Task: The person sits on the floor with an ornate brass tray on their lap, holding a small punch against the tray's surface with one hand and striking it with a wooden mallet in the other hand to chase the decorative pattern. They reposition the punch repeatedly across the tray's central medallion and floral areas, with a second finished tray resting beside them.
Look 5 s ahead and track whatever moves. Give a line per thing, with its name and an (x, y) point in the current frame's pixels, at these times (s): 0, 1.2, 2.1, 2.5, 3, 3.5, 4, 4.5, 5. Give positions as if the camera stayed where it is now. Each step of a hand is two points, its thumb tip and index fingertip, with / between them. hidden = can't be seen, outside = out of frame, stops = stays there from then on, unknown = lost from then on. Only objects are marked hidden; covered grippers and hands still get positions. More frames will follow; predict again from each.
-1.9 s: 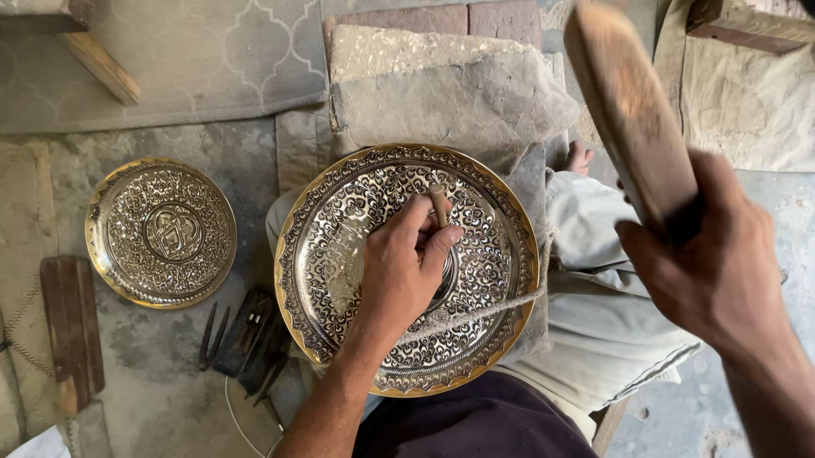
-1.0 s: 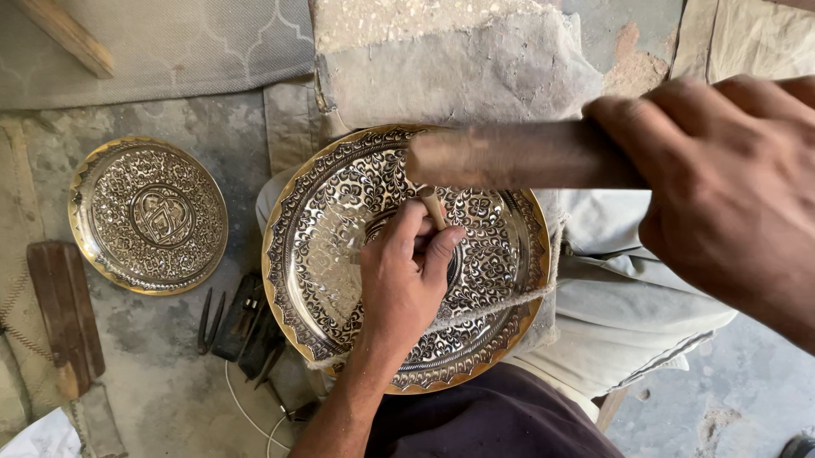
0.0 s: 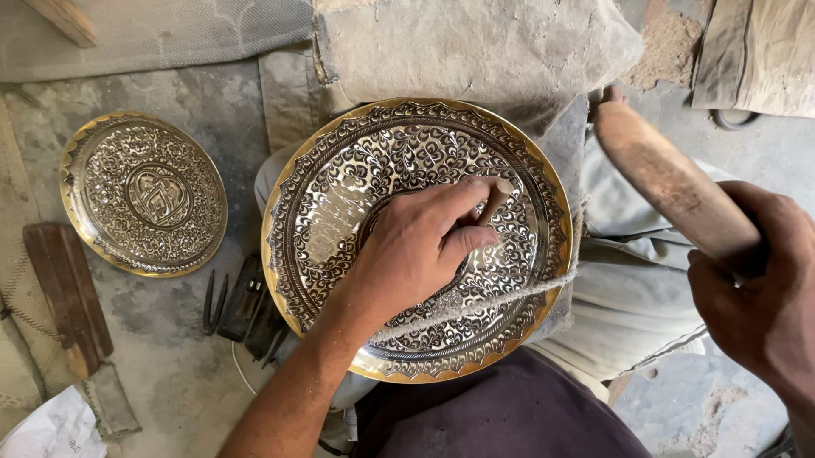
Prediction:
flat wooden mallet: (681, 193) (640, 286) (607, 300) (684, 332) (622, 308) (601, 315) (643, 325) (629, 299) (728, 268)
small metal punch: (492, 206) (537, 255) (529, 266) (530, 271) (524, 276) (513, 281) (503, 281) (478, 253) (487, 229)
left hand: (502, 237)/(502, 194) (497, 253)/(528, 250) (493, 256)/(524, 255) (487, 262)/(525, 263) (491, 267)/(525, 262) (472, 271)/(508, 270) (468, 274)/(506, 269) (464, 269)/(490, 251) (494, 257)/(501, 213)
right hand: (698, 255)/(731, 193) (625, 322)/(659, 303) (616, 331)/(654, 306) (599, 342)/(632, 319) (601, 342)/(640, 313) (594, 354)/(642, 334) (596, 359)/(634, 330) (616, 355)/(651, 323) (647, 319)/(697, 292)

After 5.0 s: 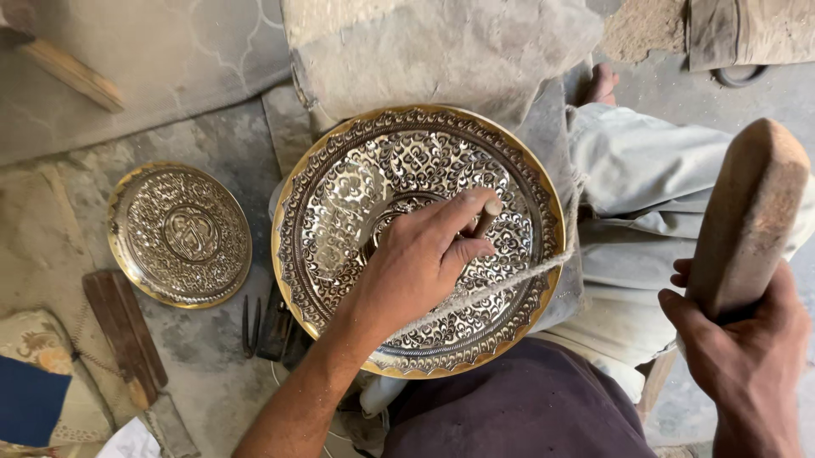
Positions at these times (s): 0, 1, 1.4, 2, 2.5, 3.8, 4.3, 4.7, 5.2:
flat wooden mallet: (745, 226) (577, 169) (610, 206) (608, 239) (722, 154) (661, 216) (589, 210) (479, 223) (418, 208)
small metal punch: (484, 220) (450, 215) (499, 225) (491, 229) (495, 223) (495, 235) (468, 236) (461, 237) (452, 239)
left hand: (494, 246)/(494, 203) (475, 234)/(453, 207) (490, 248)/(499, 217) (483, 247)/(495, 225) (485, 246)/(495, 213) (473, 255)/(493, 224) (474, 253)/(469, 226) (439, 258)/(418, 261) (441, 266)/(415, 270)
right hand: (668, 291)/(717, 255) (667, 202)/(654, 138) (674, 246)/(674, 191) (677, 277)/(668, 226) (683, 249)/(694, 195) (726, 260)/(728, 208) (642, 231)/(653, 179) (624, 210)/(550, 150) (578, 197)/(514, 123)

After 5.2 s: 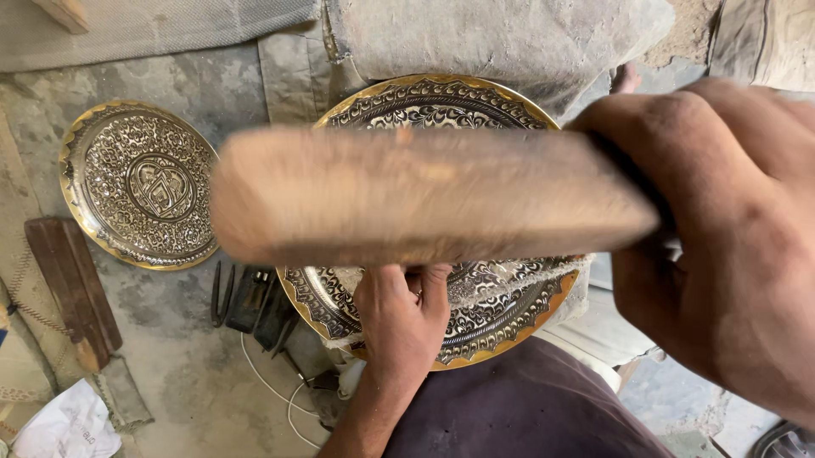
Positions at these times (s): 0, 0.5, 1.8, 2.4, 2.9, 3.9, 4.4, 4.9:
flat wooden mallet: (452, 195) (600, 150) (656, 251) (685, 164) (642, 279) (688, 270) (628, 229) (555, 215)
small metal punch: (464, 229) (455, 230) (523, 236) (450, 228) (527, 265) (506, 237) (480, 236) (439, 240)
left hand: (447, 255)/(419, 257) (479, 246)/(460, 233) (483, 246)/(519, 227) (470, 248)/(449, 229) (491, 256)/(530, 256) (485, 251)/(502, 232) (477, 258)/(484, 231) (457, 254)/(437, 236)
right hand: (632, 205)/(587, 113) (705, 222)/(677, 148) (664, 298)/(663, 261) (667, 240)/(676, 184) (631, 329)/(657, 287) (648, 310)/(706, 270) (637, 274)/(670, 235) (666, 245)/(634, 190)

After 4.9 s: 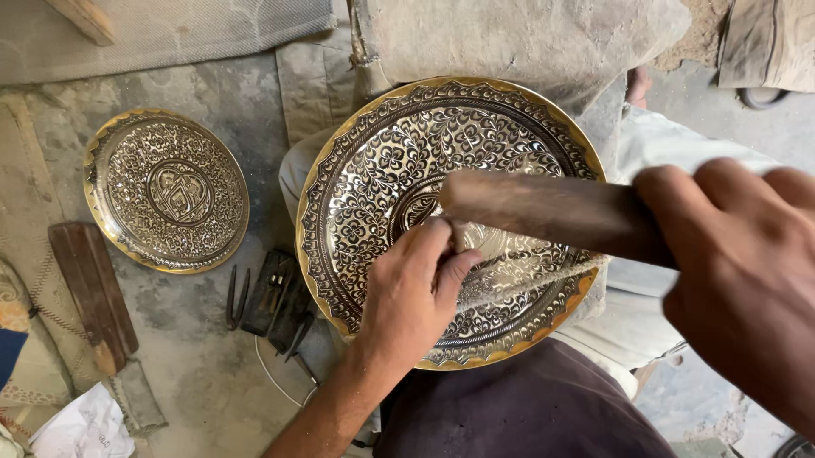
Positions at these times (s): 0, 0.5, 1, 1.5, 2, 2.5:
flat wooden mallet: (573, 214) (681, 252) (616, 198) (493, 217) (586, 225) (675, 295)
small metal punch: (457, 239) (510, 245) (463, 238) (473, 243) (483, 247) (505, 247)
left hand: (476, 253)/(455, 236) (492, 262)/(518, 232) (475, 254)/(469, 228) (444, 263)/(436, 249) (484, 262)/(474, 242) (478, 254)/(502, 245)
right hand: (685, 241)/(652, 187) (661, 305)/(698, 252) (648, 252)/(653, 195) (658, 233)/(641, 147) (681, 260)/(669, 194) (659, 336)/(696, 301)

